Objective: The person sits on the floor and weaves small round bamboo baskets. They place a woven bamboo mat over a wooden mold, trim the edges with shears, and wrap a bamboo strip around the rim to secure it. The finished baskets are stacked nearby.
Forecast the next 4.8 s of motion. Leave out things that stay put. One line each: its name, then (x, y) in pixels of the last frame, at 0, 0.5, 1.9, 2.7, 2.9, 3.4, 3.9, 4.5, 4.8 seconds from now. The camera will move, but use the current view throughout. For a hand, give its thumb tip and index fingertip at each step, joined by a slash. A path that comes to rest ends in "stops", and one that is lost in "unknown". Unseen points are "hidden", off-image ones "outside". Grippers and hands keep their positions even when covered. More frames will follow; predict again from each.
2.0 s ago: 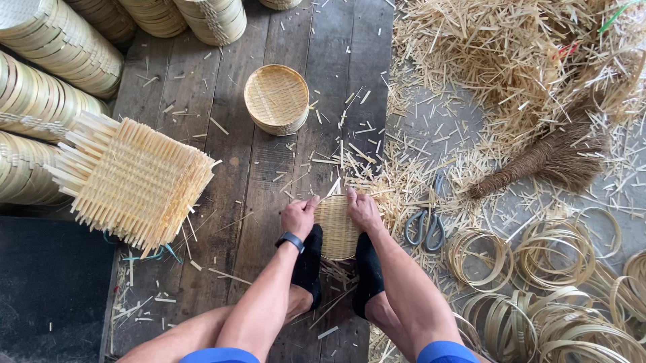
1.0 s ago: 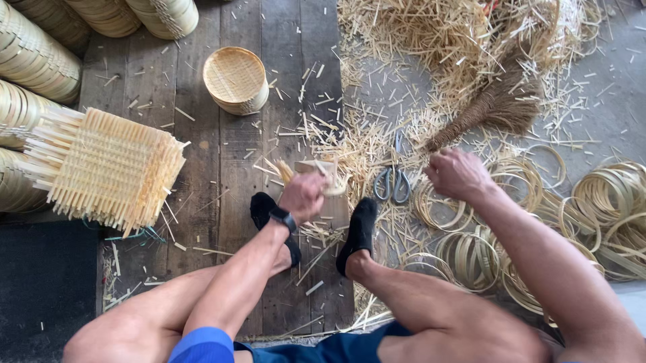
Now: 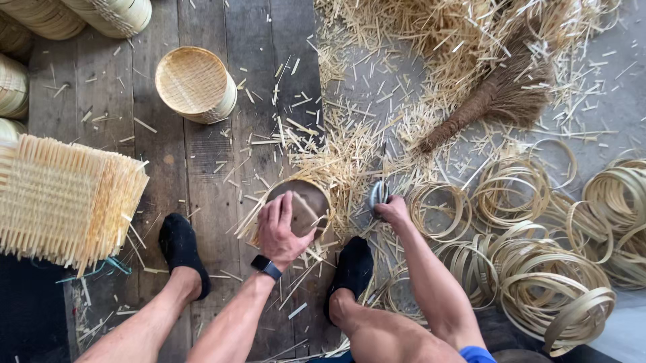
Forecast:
metal shears: (381, 187) (364, 208) (346, 198) (354, 203) (353, 202) (361, 208) (356, 204) (348, 201) (368, 195)
round woven bamboo basket piece: (295, 211) (289, 195) (293, 202) (300, 205) stops
left hand: (311, 229)/(287, 193) (317, 214)/(275, 184) (313, 220)/(301, 194) (316, 223)/(297, 193) (313, 229)/(303, 194) (307, 233)/(305, 195) (318, 230)/(294, 191) (318, 230)/(310, 192) (311, 232)/(314, 196)
right hand: (376, 208)/(382, 204) (362, 222)/(377, 207) (357, 201)/(365, 191) (366, 210)/(376, 191) (369, 205)/(373, 191) (374, 206)/(380, 198) (373, 210)/(377, 199) (361, 211)/(374, 193) (374, 202)/(387, 201)

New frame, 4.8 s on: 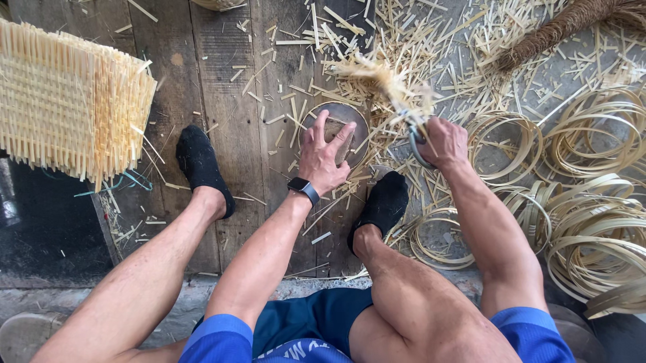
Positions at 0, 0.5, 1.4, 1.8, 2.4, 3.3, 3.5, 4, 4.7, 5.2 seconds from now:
metal shears: (414, 126) (434, 107) stops
round wooden mold with block handle: (335, 134) (352, 144) (352, 146) (345, 139) (347, 145) (343, 142) (346, 142) (390, 138) (410, 122) (405, 110)
round woven bamboo basket piece: (335, 133) (348, 142) (350, 145) (342, 138) (334, 134) (332, 132) (336, 131) (309, 137) (310, 69) outside
left hand: (343, 163)/(353, 122) (334, 118)/(331, 111) (320, 146)/(313, 143) (328, 165)/(329, 168) (321, 157)/(315, 152) (307, 127)/(308, 130) (319, 135)/(322, 120) (278, 112)/(281, 139) (307, 117)/(311, 107) outside
right hand: (417, 134)/(433, 134) (373, 133)/(376, 125) (378, 150)/(379, 151) (369, 159)/(368, 161) (352, 165)/(381, 127) (337, 165)/(373, 130) (333, 165)/(375, 130) (388, 153)/(401, 124) (403, 137)/(449, 106) (403, 134)/(449, 102)

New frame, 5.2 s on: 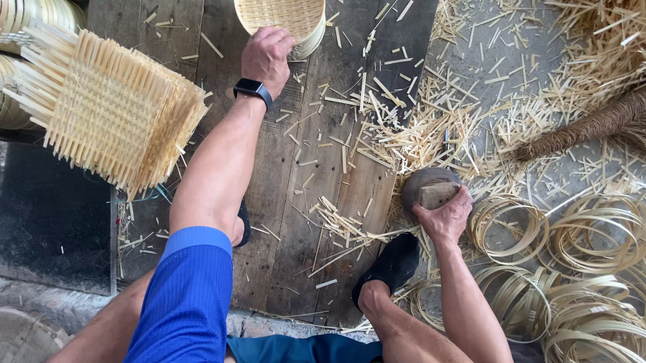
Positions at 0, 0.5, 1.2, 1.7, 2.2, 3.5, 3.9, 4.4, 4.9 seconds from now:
round wooden mold with block handle: (432, 194) (399, 194) (328, 207) (328, 207) (328, 207) hidden hidden hidden hidden
square woven bamboo mat: (103, 106) (103, 106) (93, 103) (110, 107) (283, 150) (343, 181) (367, 188) stops
thin bamboo rim ring: hidden hidden hidden hidden (504, 244) (532, 232) (621, 257) outside outside
left hand: (279, 44)/(291, 39) (360, 167)/(360, 158) (147, 129)/(108, 104) (94, 141)/(89, 143) (236, 162)/(231, 162) (316, 184)/(291, 157) (336, 188)/(324, 173) (424, 230)/(441, 227) (376, 173)/(372, 230)
right hand: (417, 204)/(463, 185) (434, 197)/(421, 183) (384, 200)/(378, 201) (385, 204)/(378, 205) (408, 196)/(392, 190) (490, 231)/(507, 229) (541, 258)/(545, 252) (458, 280)/(482, 271) (375, 229)/(384, 229)

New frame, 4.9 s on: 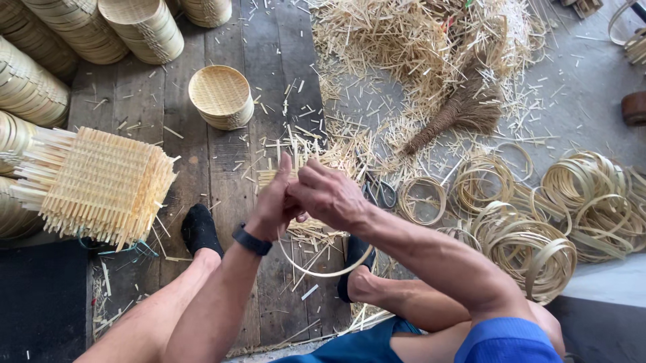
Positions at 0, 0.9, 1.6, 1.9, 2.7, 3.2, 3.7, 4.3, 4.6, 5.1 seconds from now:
thin bamboo rim ring: (325, 234) (293, 199) (289, 194) (288, 193) (290, 197) (288, 197) (297, 199) (294, 196) (293, 197) (290, 187)
left hand: (280, 156)/(293, 196) (267, 169)/(266, 185) (267, 196)/(264, 193) (267, 199)/(265, 197) (267, 205)/(262, 201) (267, 205)/(262, 200) (292, 176)/(291, 173) (288, 174)/(286, 176) (286, 175)/(286, 178) (282, 174)/(282, 177)
right hand: (294, 196)/(299, 192) (335, 164)/(339, 183) (323, 193)/(326, 188) (323, 194)/(324, 189) (322, 190)/(325, 189) (322, 194)/(325, 193) (304, 231)/(305, 233) (297, 231)/(297, 241) (303, 233)/(301, 242) (300, 182)/(304, 174)

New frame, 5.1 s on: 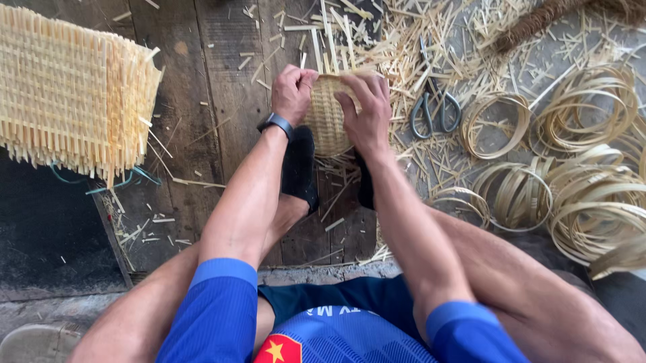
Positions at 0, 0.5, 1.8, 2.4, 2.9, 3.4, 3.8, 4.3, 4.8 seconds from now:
metal shears: (432, 97) (432, 97) (432, 97) (447, 133) (455, 84) (394, 118) (396, 111) stops
round wooden mold with block handle: hidden hidden (332, 125) (330, 101) (338, 115) (348, 112) (347, 116) (343, 114) (347, 117)
square woven bamboo mat: (331, 113) (325, 109) (356, 123) (336, 100) (339, 113) (348, 109) (347, 112) (341, 111) (344, 116)
left hand: (314, 73)/(313, 75) (311, 70)/(314, 71) (333, 162)/(335, 159) (347, 126)/(330, 81) (351, 141)/(328, 92) (368, 133)/(344, 88) (364, 140)/(351, 92) (352, 137)/(354, 96) (346, 141)/(349, 99)
right hand: (339, 93)/(347, 81) (329, 54)/(332, 60) (423, 137)/(428, 131) (443, 155)/(450, 152) (442, 94)/(445, 101) (407, 126)/(421, 124) (413, 116)/(422, 115) (420, 118)/(424, 108) (414, 115)/(423, 112)

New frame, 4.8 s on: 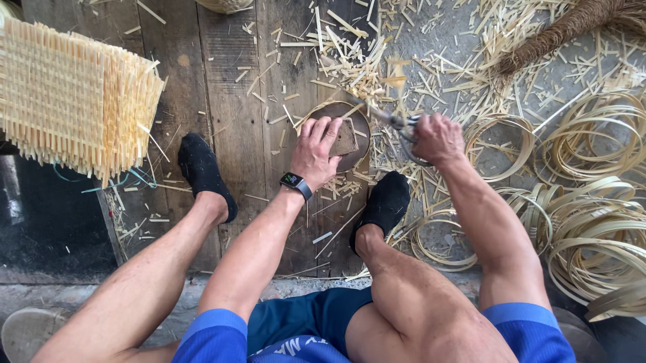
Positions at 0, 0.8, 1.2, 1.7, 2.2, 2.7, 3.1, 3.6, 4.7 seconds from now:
metal shears: (398, 124) (384, 121) (402, 122) (396, 124) (395, 126) (398, 125) (381, 122) (432, 85) (429, 89)
round wooden mold with block handle: (338, 135) (339, 138) (333, 137) (328, 133) (331, 133) (333, 136) (339, 144) (345, 145) (346, 153)
square woven bamboo mat: (336, 133) (336, 135) (329, 133) (328, 128) (333, 129) (333, 134) (339, 142) (346, 143) (346, 150)
left hand: (337, 159)/(338, 119) (351, 160)/(331, 115) (336, 165)/(337, 117) (350, 157)/(316, 114) (337, 159)/(334, 112) (324, 161)/(347, 125) (323, 163)/(355, 139) (341, 145)/(325, 111) (324, 124)/(318, 113)
right hand: (417, 132)/(428, 129) (402, 135)/(415, 115) (417, 139)/(431, 125) (413, 140)/(427, 127) (407, 139)/(426, 128) (419, 137)/(429, 130) (395, 140)/(414, 118) (419, 117)/(433, 100) (371, 133)/(377, 131)

